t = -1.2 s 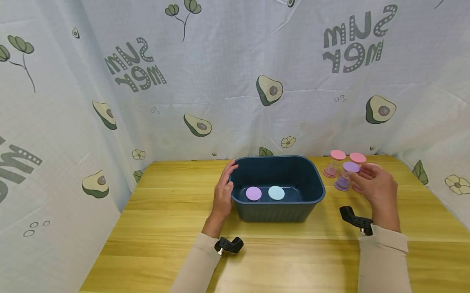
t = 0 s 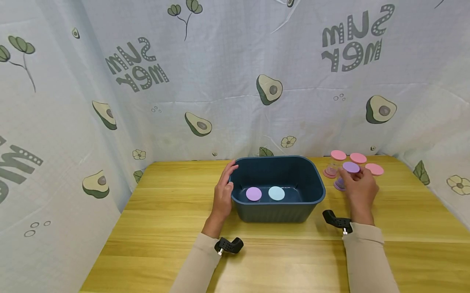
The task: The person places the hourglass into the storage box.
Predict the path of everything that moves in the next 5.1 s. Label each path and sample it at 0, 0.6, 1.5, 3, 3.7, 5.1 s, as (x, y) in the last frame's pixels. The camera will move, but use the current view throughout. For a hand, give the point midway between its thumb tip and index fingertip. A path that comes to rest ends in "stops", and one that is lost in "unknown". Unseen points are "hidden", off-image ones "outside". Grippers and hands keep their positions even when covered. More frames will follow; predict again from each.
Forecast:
purple hourglass: (347, 175) (346, 174) (345, 171) (351, 164) (352, 165) (337, 157)
right hand: (361, 168) (361, 167) (359, 163) (365, 155) (368, 155) (353, 143)

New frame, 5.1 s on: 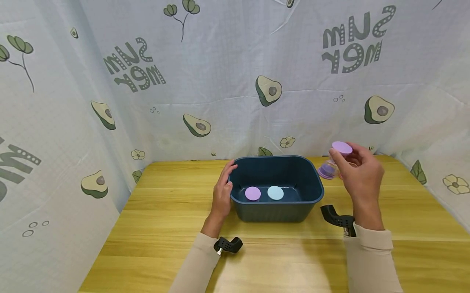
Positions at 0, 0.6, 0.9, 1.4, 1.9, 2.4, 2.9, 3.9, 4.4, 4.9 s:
purple hourglass: (334, 160) (334, 160) (332, 161) (323, 165) (313, 170) (311, 176) (311, 182) (302, 184) (300, 185) (299, 188)
right hand: (351, 147) (349, 148) (347, 150) (337, 154) (325, 160) (322, 168) (319, 175) (311, 179) (310, 181) (306, 186)

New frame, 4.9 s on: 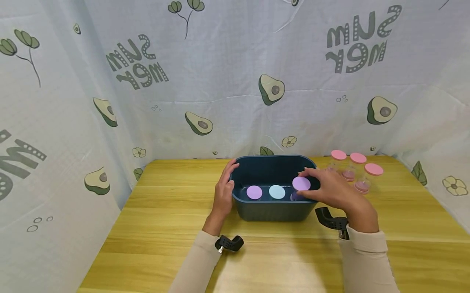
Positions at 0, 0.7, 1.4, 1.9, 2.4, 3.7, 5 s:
right hand: (308, 186) (306, 194) (306, 196) (305, 197) (305, 193) (306, 186) (360, 160)

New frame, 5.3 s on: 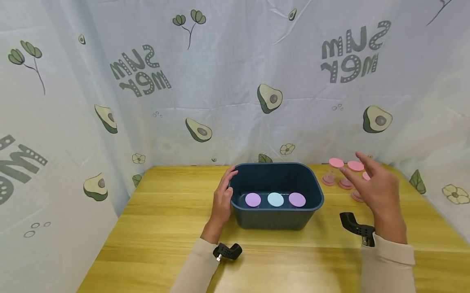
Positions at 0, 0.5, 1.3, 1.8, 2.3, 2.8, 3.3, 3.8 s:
pink hourglass: (359, 193) (359, 193) (359, 193) (366, 182) (366, 183) (366, 183) (367, 180) (363, 177)
right hand: (362, 162) (382, 162) (386, 171) (383, 173) (382, 176) (380, 176) (381, 172) (375, 168)

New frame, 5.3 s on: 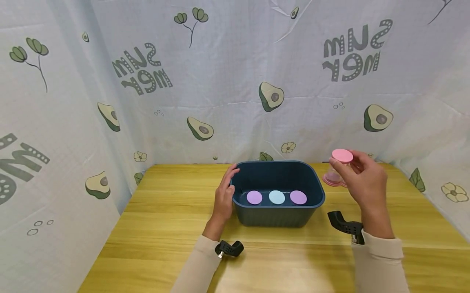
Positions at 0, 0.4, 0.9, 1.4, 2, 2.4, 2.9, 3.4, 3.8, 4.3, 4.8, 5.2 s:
pink hourglass: (337, 167) (333, 167) (325, 166) (306, 168) (285, 168) (274, 169) (263, 171) (256, 173) (255, 176) (255, 179) (254, 182) (254, 183)
right hand: (351, 156) (345, 156) (337, 153) (317, 156) (294, 157) (283, 158) (271, 161) (263, 164) (263, 169) (261, 177) (262, 181) (262, 183)

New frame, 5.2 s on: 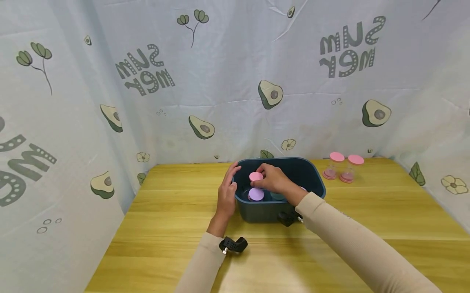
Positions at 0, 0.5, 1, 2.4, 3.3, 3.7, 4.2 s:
right hand: (264, 179) (264, 179) (261, 178) (267, 166) (290, 150) (300, 150) (315, 147)

